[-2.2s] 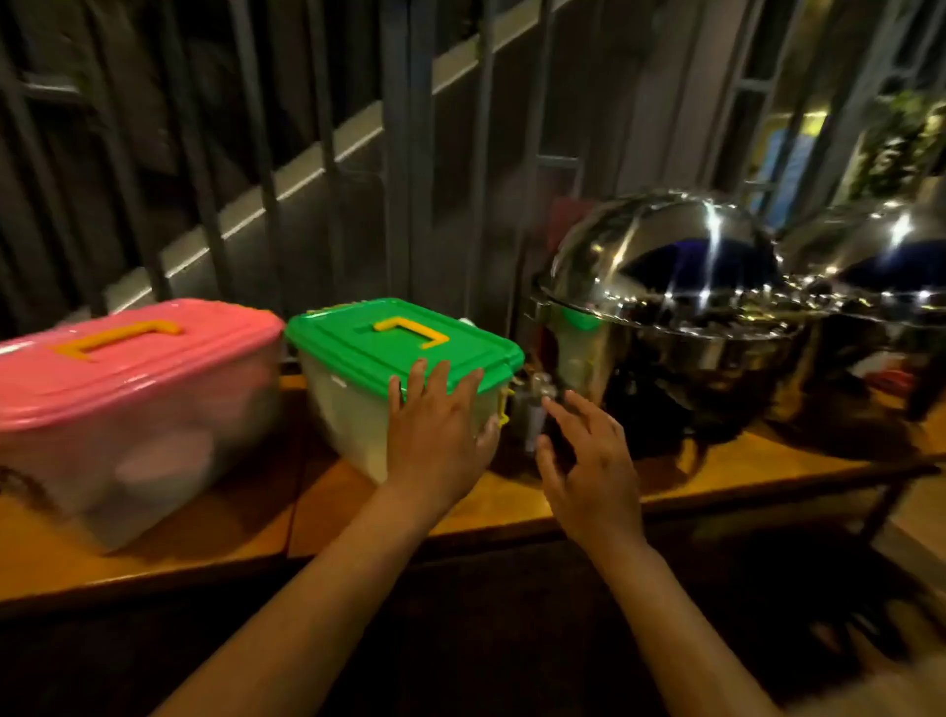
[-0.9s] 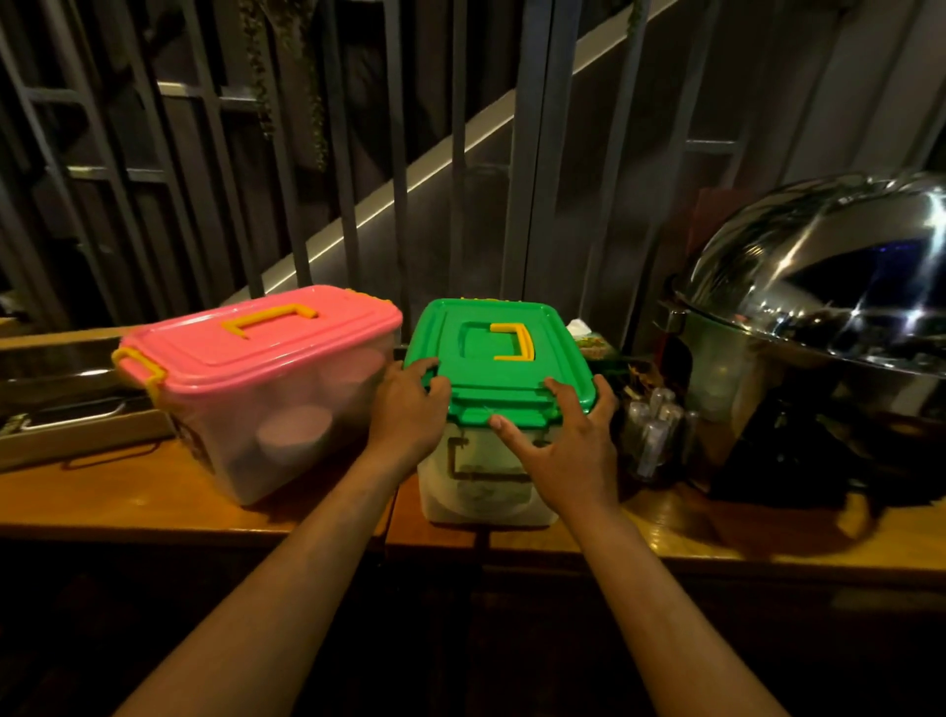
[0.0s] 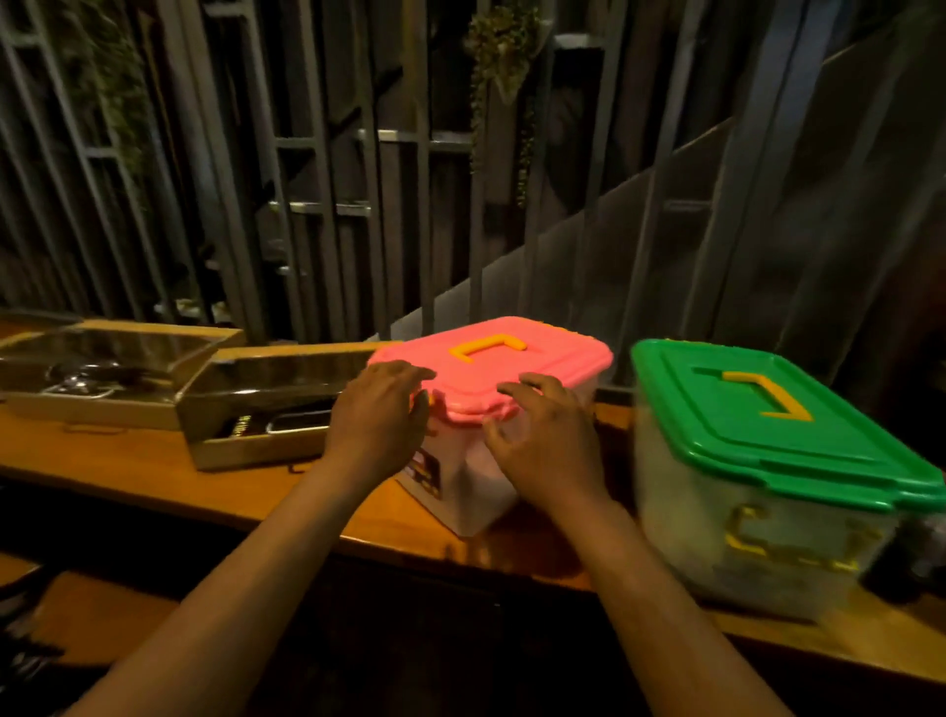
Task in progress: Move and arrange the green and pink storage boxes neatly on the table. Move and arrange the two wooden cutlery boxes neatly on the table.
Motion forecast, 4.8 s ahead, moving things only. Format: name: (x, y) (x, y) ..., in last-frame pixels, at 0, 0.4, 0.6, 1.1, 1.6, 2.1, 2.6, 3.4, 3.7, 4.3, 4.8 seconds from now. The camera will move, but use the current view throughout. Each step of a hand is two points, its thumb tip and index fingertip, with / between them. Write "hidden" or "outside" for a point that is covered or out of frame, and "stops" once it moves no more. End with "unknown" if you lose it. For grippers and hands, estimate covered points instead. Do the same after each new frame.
pink-lidded storage box: (488, 411) (486, 413) (507, 420) (542, 429) (542, 426) (565, 426) (619, 444) stops
wooden cutlery box with black chopsticks: (278, 404) (278, 404) (278, 404) (278, 404) (278, 404) (278, 404) (316, 399) (317, 411) (322, 413) (379, 430) (404, 434)
left hand: (424, 391)/(432, 369) (399, 365)/(400, 351) (422, 368)/(411, 350) (486, 393)/(453, 369) (494, 392)/(463, 370) (406, 414)/(406, 392) (174, 405)/(178, 382) (178, 375)/(174, 361) (198, 376)/(198, 374) (281, 405)/(281, 395) (312, 413)/(311, 406)
right hand: (488, 416)/(498, 385) (422, 412)/(440, 384) (467, 428)/(485, 398) (572, 458)/(595, 416) (583, 461)/(606, 423) (461, 432)/(481, 388) (220, 405)/(243, 376) (189, 408)/(259, 386) (217, 422)/(271, 385) (322, 452)/(375, 402) (364, 460)/(410, 410)

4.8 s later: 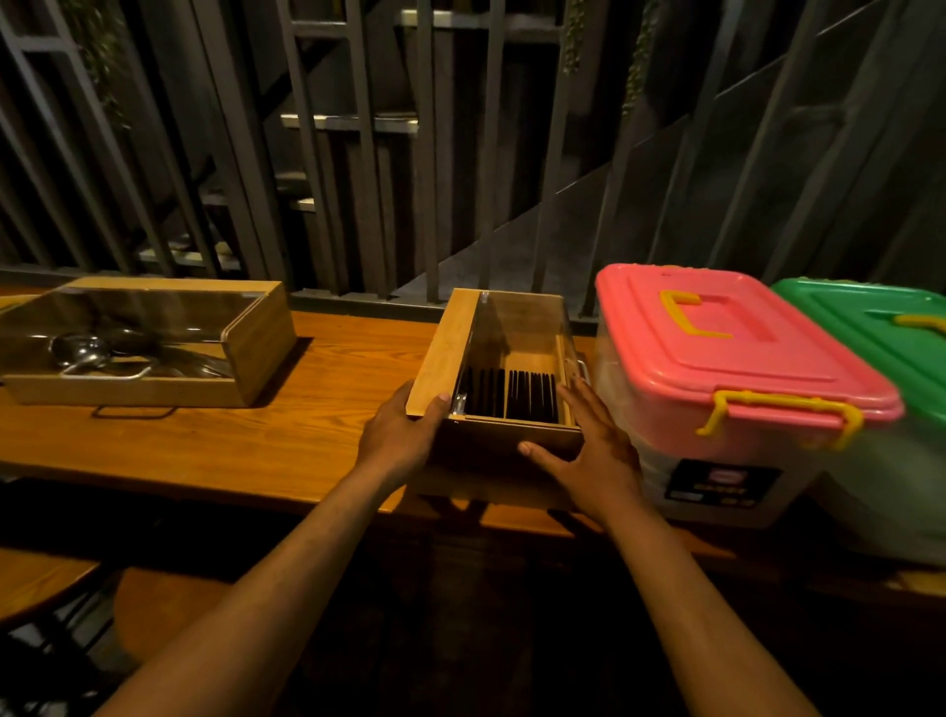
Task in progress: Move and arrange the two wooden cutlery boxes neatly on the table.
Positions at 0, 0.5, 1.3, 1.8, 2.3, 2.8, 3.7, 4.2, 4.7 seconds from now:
wooden cutlery box with black chopsticks: (500, 396) (501, 389) (576, 396) stops
wooden cutlery box with metal spoons: (151, 342) (151, 342) (151, 342) (181, 344) (204, 353) (189, 359) (236, 374) (339, 383) (384, 386)
left hand: (444, 389)/(427, 379) (375, 426)/(366, 401) outside outside (33, 337)/(45, 324) outside (51, 343)/(72, 340) (188, 359)/(198, 355) (251, 361)/(252, 355)
right hand: (524, 444)/(560, 380) (475, 436)/(499, 383) (36, 380)/(66, 340) (86, 363)/(111, 324) (130, 332)/(171, 311) outside/(26, 331) (79, 402)/(136, 343) (226, 422)/(277, 359) (294, 422)/(344, 359)

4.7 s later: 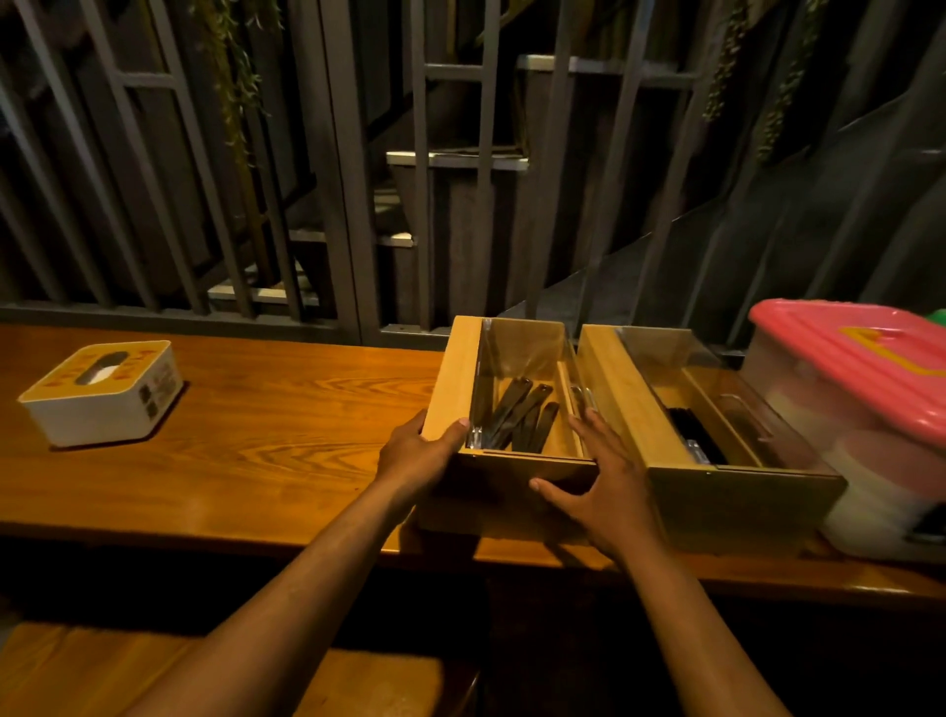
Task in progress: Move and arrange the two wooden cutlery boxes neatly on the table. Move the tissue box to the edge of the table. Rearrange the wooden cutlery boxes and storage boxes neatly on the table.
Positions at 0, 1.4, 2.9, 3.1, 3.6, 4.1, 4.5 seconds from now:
wooden cutlery box with metal spoons: (507, 426) (551, 438) (551, 438) (551, 438) (551, 438) (551, 438) (520, 423)
white tissue box with orange top: (106, 392) (115, 390) (380, 397) (391, 378) (408, 346) (398, 337) (400, 342)
left hand: (463, 414)/(441, 405) (6, 387)/(9, 366) (333, 428)/(343, 385) (343, 409)/(360, 365) (374, 379)/(380, 332) (387, 363)/(393, 315) (476, 430)/(482, 392)
right hand: (533, 480)/(569, 409) (74, 408)/(92, 360) (374, 447)/(375, 392) (390, 426)/(392, 372) (403, 394)/(405, 338) (398, 362)/(401, 313) (507, 434)/(530, 396)

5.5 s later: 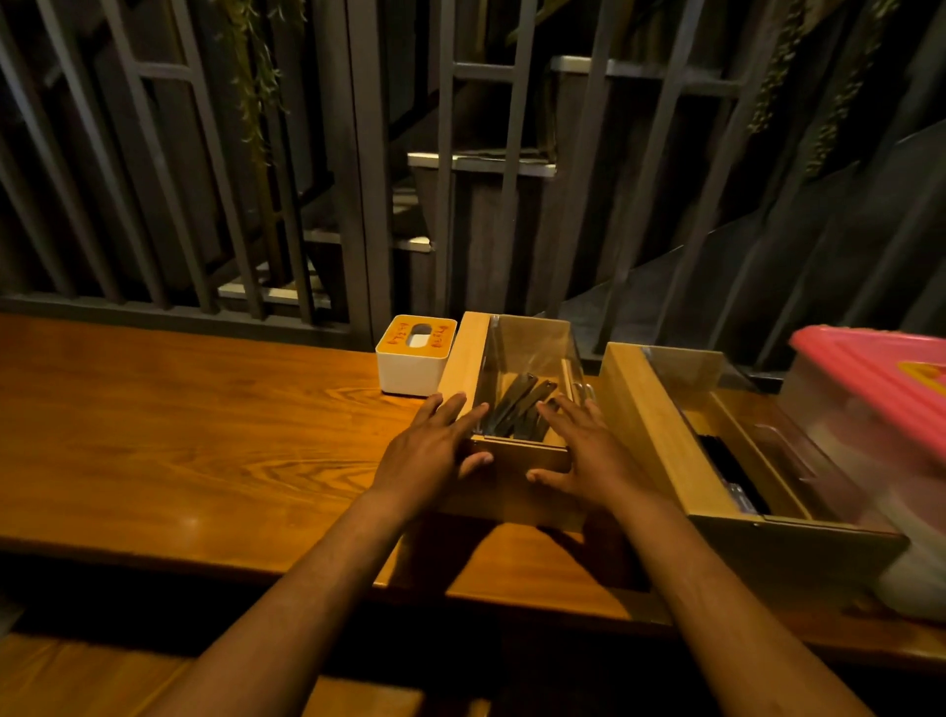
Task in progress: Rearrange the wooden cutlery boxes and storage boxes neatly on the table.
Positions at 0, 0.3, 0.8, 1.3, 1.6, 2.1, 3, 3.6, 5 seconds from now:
pink-lidded storage box: (875, 444) (875, 444) (875, 444) (875, 444) (875, 444) (875, 444) (875, 444) (875, 444) (841, 443)
wooden cutlery box with black chopsticks: (732, 466) (732, 466) (732, 466) (732, 466) (684, 456) (670, 456) (652, 419) (655, 416) (675, 422)
wooden cutlery box with metal spoons: (514, 417) (508, 405) (508, 399) (500, 401) stops
left hand: (489, 449)/(483, 398) (486, 433)/(480, 385) (486, 430)/(478, 381) (603, 479)/(599, 431) (775, 549)/(750, 469) (745, 526)/(732, 468) (678, 458)/(666, 414) (670, 445)/(664, 402) outside
right hand: (531, 472)/(541, 397) (526, 456)/(537, 385) (529, 449)/(543, 382) (652, 491)/(652, 421) (805, 562)/(796, 463) (789, 550)/(788, 460) (713, 483)/(718, 411) (708, 472)/(713, 402) outside

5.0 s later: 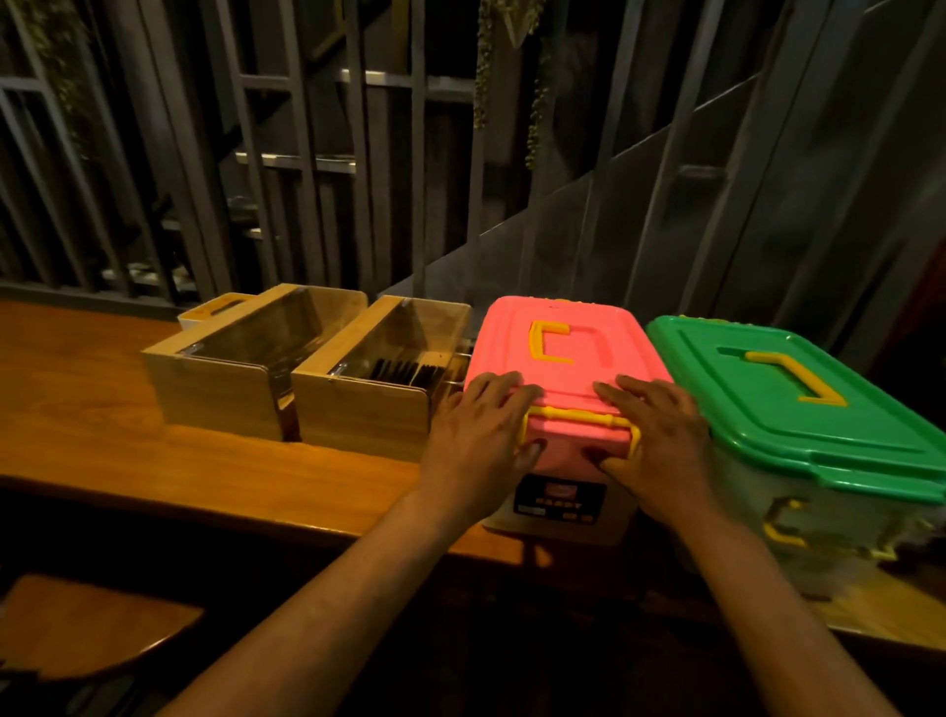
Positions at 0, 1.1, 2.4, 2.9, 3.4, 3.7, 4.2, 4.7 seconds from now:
green-lidded storage box: (801, 441) (801, 441) (801, 441) (801, 441) (766, 446) (750, 441) (701, 415) (684, 385)
pink-lidded storage box: (565, 407) (531, 375) (530, 355) stops
left hand: (541, 442)/(538, 389) (502, 389)/(507, 327) (508, 366)/(506, 314) (603, 386)/(604, 353) (852, 504)/(815, 422) (817, 491)/(786, 416) (744, 448)/(714, 385) (706, 396)/(683, 342)
right hand: (596, 470)/(599, 389) (546, 407)/(554, 346) (543, 378)/(562, 321) (631, 378)/(640, 353) (890, 487)/(877, 431) (852, 503)/(856, 420) (781, 452)/(793, 391) (736, 404)/(752, 355)

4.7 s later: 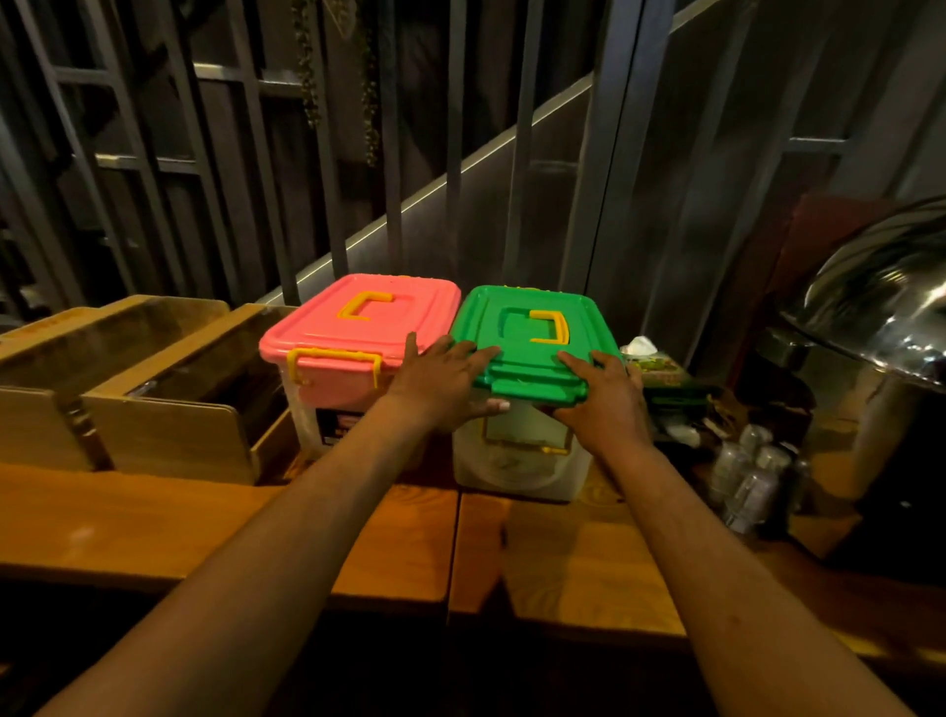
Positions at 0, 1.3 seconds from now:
left hand: (505, 398)/(495, 343) (528, 407)/(523, 363)
right hand: (543, 404)/(563, 353) (552, 422)/(577, 364)

